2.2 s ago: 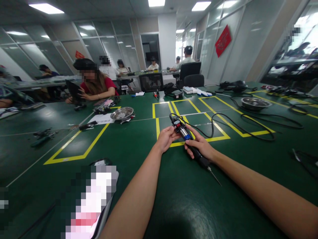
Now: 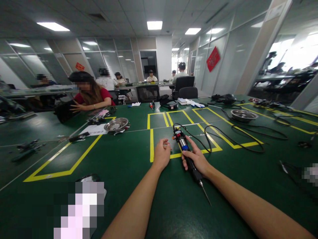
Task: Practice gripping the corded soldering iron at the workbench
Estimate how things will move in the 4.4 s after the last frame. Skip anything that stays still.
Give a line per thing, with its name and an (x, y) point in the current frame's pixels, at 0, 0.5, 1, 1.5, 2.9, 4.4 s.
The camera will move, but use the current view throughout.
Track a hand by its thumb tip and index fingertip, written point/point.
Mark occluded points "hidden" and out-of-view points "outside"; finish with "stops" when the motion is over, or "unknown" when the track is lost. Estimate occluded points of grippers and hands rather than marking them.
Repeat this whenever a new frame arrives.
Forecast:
right hand: (183, 152)/(187, 135) (183, 151)/(187, 136) (184, 154)/(183, 138) (184, 154)/(183, 137) (183, 155)/(182, 137) (181, 156)/(181, 138)

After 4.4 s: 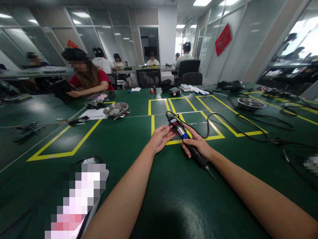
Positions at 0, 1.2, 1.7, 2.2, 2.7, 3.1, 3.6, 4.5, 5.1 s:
black and blue corded soldering iron: (189, 143) (244, 128) (222, 128) (187, 143) stops
right hand: (184, 141)/(184, 124) (233, 122)/(231, 119) (217, 121)/(224, 112) (181, 140)/(182, 125) (182, 140)/(183, 124) stops

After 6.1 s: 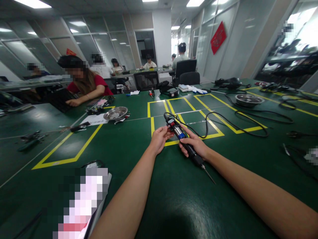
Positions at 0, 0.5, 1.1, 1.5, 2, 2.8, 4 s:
black and blue corded soldering iron: (186, 143) (186, 142) (225, 121) (223, 122) (221, 124) (186, 143) (186, 142)
right hand: (181, 140)/(181, 124) (182, 141)/(181, 124) (216, 119)/(223, 107) unknown

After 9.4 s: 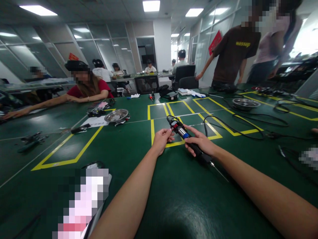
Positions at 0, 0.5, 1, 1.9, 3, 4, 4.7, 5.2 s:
black and blue corded soldering iron: (192, 142) (238, 127) (221, 133) (185, 144) stops
right hand: (186, 140)/(184, 124) (230, 121)/(229, 119) unknown

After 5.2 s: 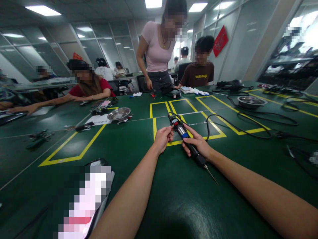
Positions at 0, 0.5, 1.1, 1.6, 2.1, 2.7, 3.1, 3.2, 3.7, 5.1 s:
black and blue corded soldering iron: (189, 142) (189, 143) (230, 121) (233, 121) (236, 120) (189, 142) stops
right hand: (185, 140)/(185, 124) (185, 140)/(184, 124) (222, 116)/(229, 104) unknown

